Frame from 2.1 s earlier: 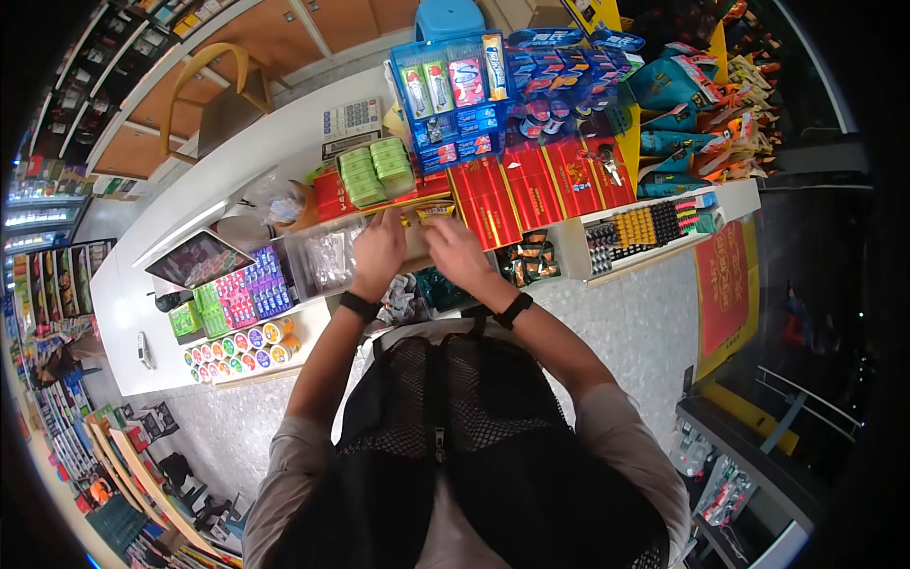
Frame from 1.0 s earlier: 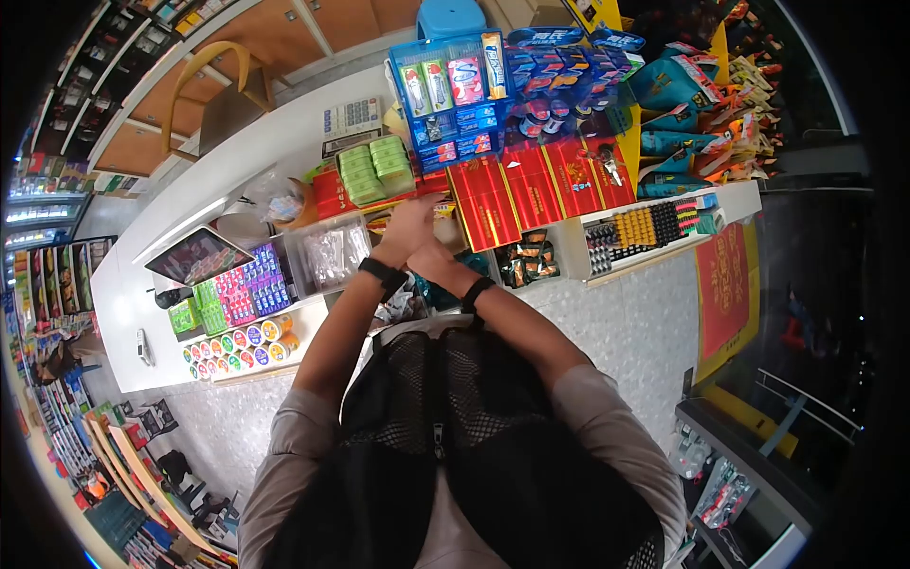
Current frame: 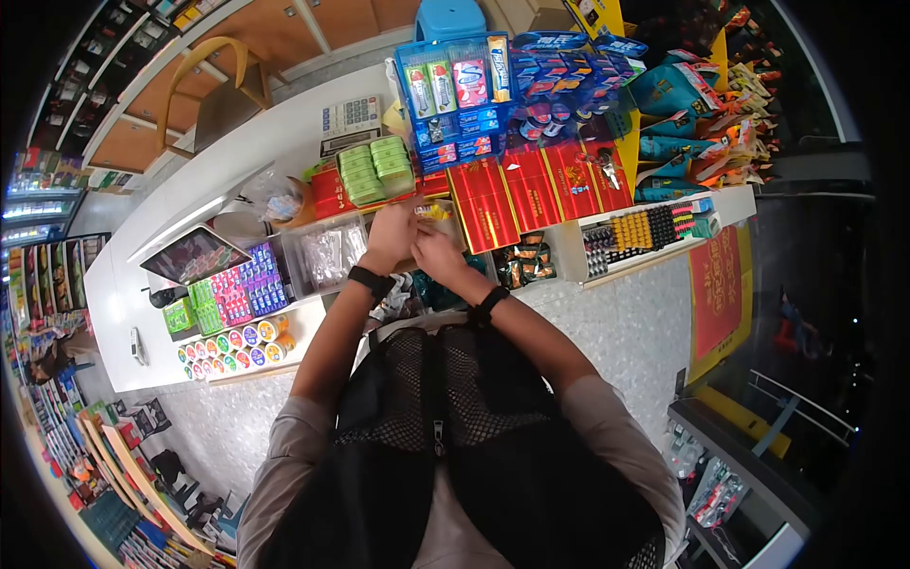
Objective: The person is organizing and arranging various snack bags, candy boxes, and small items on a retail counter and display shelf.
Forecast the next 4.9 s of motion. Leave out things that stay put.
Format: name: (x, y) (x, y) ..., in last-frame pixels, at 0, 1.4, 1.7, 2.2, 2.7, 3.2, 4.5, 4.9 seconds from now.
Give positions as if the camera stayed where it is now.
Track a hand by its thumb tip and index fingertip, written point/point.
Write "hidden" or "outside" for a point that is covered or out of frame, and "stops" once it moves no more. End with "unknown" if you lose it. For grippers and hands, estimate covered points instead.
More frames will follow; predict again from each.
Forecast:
yellow snack packet: hidden (399, 234) (396, 237) (403, 232) (415, 231) (429, 230) (435, 211) (435, 211)
yellow snack packet: (438, 212) (421, 222) (427, 221) (435, 228) (386, 230) stops
left hand: (412, 217)/(420, 205) (390, 239)/(388, 233) (386, 233)/(380, 233) (389, 236)/(384, 235) (407, 258)/(406, 262) (413, 232)/(412, 231) (295, 350)/(295, 351) (292, 353)/(292, 353)
right hand: (411, 248)/(408, 234) (434, 221)/(428, 205) (442, 226)/(445, 221) (443, 239)/(445, 226) (403, 227)/(397, 220) (478, 232)/(477, 218) (380, 308)/(382, 292) (379, 297)/(377, 284)

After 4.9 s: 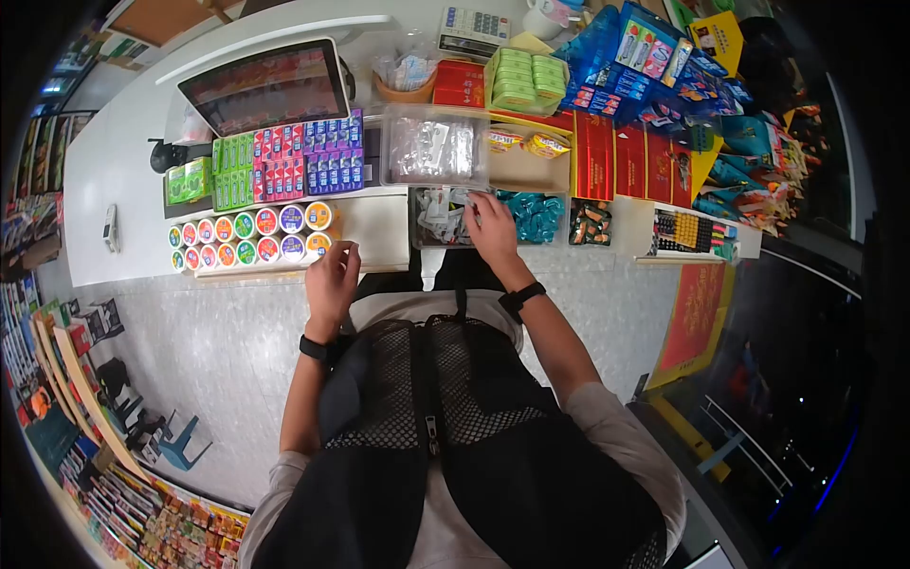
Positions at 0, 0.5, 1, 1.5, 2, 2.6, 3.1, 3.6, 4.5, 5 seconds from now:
small white sachet: (468, 203) (529, 209) (529, 209) (529, 209) (530, 207) (490, 216) (460, 218) (467, 212) hidden hidden
small teal sachet: hidden hidden hidden hidden (461, 200) (465, 196) (456, 197) (491, 198) hidden hidden
left hand: (355, 248)/(352, 249) (454, 241)/(449, 239) (505, 219)/(497, 201) (495, 220)/(482, 218) (463, 210)/(441, 214) (449, 243)/(436, 244) (460, 247)/(454, 232) (456, 263)/(453, 225) (494, 242)/(490, 241) (572, 221)/(567, 218)
right hand: (468, 210)/(471, 196) (539, 233)/(541, 226) (573, 249)/(573, 245) (548, 232)/(547, 228) (527, 219)/(531, 215) (484, 230)/(499, 219) (468, 209)/(468, 191) (499, 212)/(499, 205) (602, 243)/(600, 240) (657, 260)/(654, 259)

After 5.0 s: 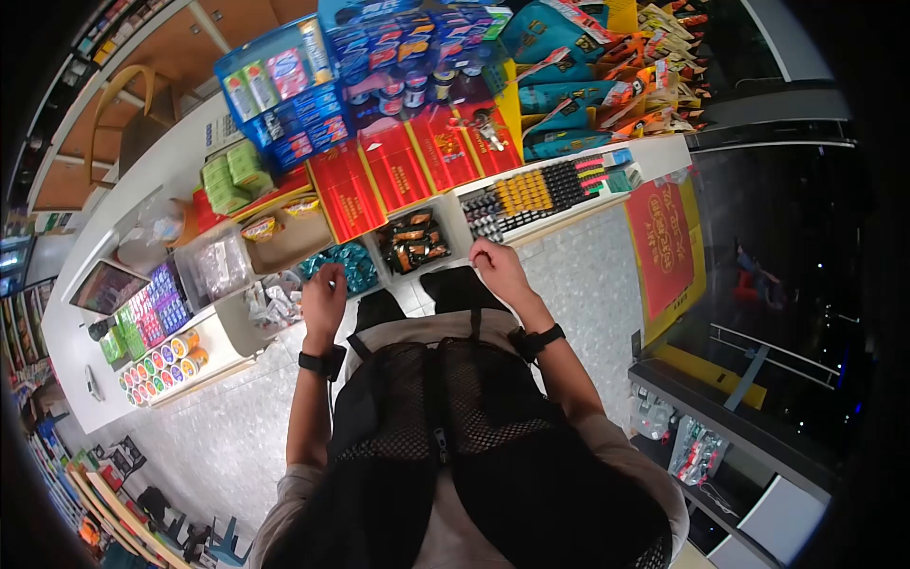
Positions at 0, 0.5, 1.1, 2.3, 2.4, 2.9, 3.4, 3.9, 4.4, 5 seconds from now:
left hand: (340, 270)/(339, 268) (504, 186)/(499, 187) (573, 170)/(570, 166) (619, 169)/(603, 165) (621, 167)/(605, 164) (621, 169)/(596, 167) (626, 179)/(593, 172) (625, 185)/(594, 181) (651, 139)/(646, 130) (666, 125)/(660, 115)
right hand: (476, 256)/(471, 256) (609, 178)/(607, 179) (645, 168)/(642, 161) (639, 169)/(623, 156) (636, 171)/(621, 157) (635, 170)/(620, 155) (641, 188)/(627, 153) (637, 188)/(633, 157) (665, 125)/(670, 107) (691, 127)/(693, 116)

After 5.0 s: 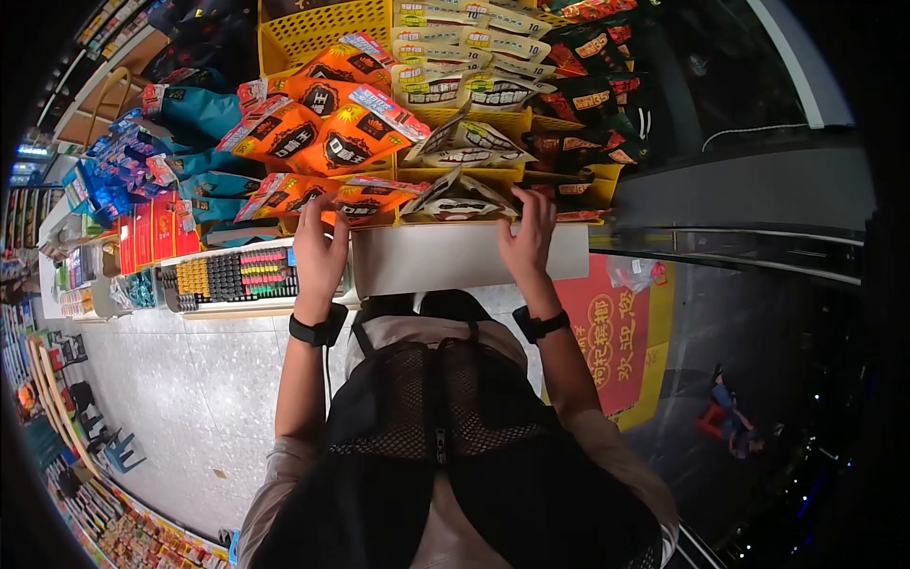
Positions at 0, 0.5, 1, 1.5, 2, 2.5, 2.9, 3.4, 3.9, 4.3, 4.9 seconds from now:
cream pouch with brown picture: (434, 192) (434, 192) (434, 192) (432, 183) (428, 176) (441, 196) (445, 194) (442, 228) (419, 255) (404, 249) (441, 183)
cream pouch with brown picture: (485, 193) (485, 193) (485, 193) (490, 185) (485, 179) (475, 211) (479, 203) (468, 252) (458, 261) (482, 235) (482, 189)
cream pouch with brown picture: (459, 208) (459, 208) (459, 208) (459, 208) (459, 208) (458, 218) (462, 211) (462, 263) (451, 268) (461, 243) (461, 243)
left hand: (344, 214)/(335, 197) (398, 237)/(399, 225) (409, 245)/(405, 238) (402, 198)/(394, 199) (394, 184)/(386, 188) (414, 221)/(412, 204) (433, 215)/(426, 205) (413, 269)/(422, 255) (404, 278)/(399, 271) (377, 270)/(379, 265) (425, 205)/(412, 204)
right hand: (504, 213)/(512, 191) (494, 219)/(490, 189) (510, 225)/(520, 195) (509, 183)/(509, 174) (504, 166)/(508, 158) (482, 224)/(489, 204) (492, 217)/(490, 203) (492, 250)/(482, 243) (484, 265)/(475, 258) (516, 234)/(502, 225) (498, 202)/(504, 184)

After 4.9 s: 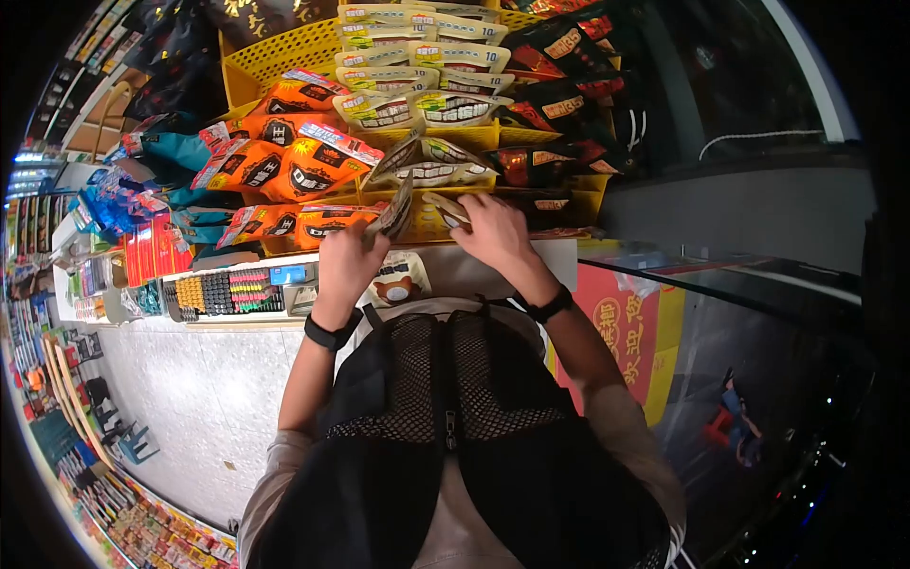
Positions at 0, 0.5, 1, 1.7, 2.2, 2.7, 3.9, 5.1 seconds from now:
cream pouch with brown picture: (395, 211) (399, 208) (399, 218) (400, 218) (400, 218) (430, 227) (424, 232) (414, 227)
cream pouch with brown picture: (446, 209) (451, 212) (445, 215) (455, 216) (455, 216) (463, 233) (458, 228) (455, 221)
cream pouch with brown picture: (398, 280) (398, 280) (398, 280) (395, 271) (470, 245) (466, 196) (435, 212) (422, 194)
cream and green snack pouch: (456, 154) (456, 154) (456, 154) (456, 154) (456, 154) (456, 154) (456, 154) (479, 118)
left hand: (380, 234)/(369, 232) (391, 202)/(376, 209) (382, 234)/(384, 217) (382, 276)/(368, 273) (369, 249)/(370, 227) (418, 243)/(418, 235) (414, 239)/(398, 233) (383, 167)/(397, 157)
right hand: (462, 224)/(469, 204) (468, 221)/(472, 214) (462, 212)/(462, 206) (418, 275)/(429, 266) (524, 247)/(519, 243) (514, 205)/(511, 203) (471, 212)/(475, 194) (563, 110)/(539, 81)

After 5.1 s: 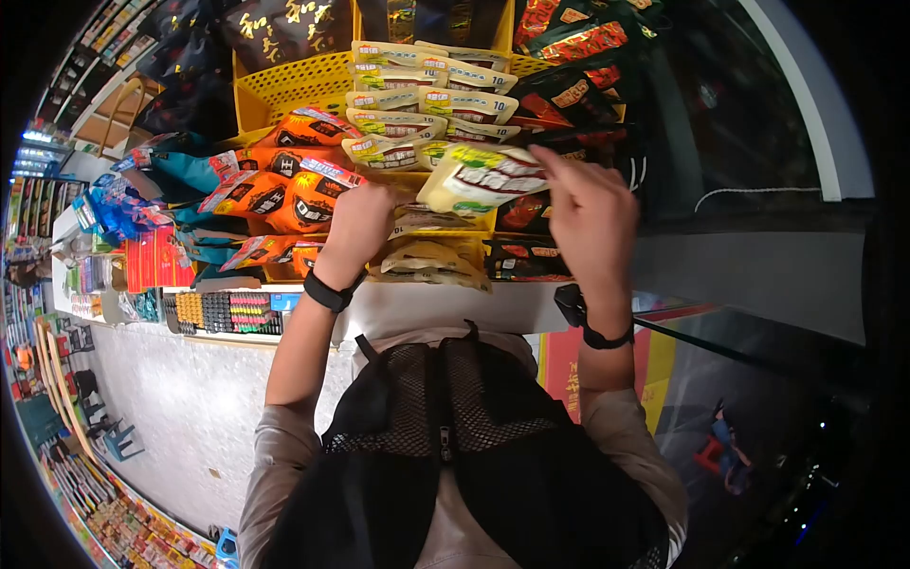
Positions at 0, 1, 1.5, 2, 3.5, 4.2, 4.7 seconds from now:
cream pouch with brown picture: (415, 272) (415, 272) (415, 272) (415, 272) (421, 267) (392, 269) (370, 269)
cream pouch with brown picture: (452, 266) (452, 266) (452, 266) (452, 266) (505, 256) (471, 267) (482, 260)
cream and green snack pouch: (483, 178) (421, 187) (428, 192) (426, 191) stops
cream and green snack pouch: (412, 209) (433, 212) (425, 211) (425, 210) (433, 211) stops
left hand: (387, 210)/(401, 200) (409, 220)/(421, 209) (397, 188)/(398, 178) (395, 196)/(398, 188) (406, 282)/(408, 272) (365, 280)/(361, 282) (353, 278)/(349, 284)
right hand: (565, 177)/(544, 148) (455, 188)/(436, 177) (464, 196)/(456, 193) (461, 194)/(439, 185) (561, 271)/(546, 245) (510, 286)/(504, 263) (513, 279)/(509, 253)

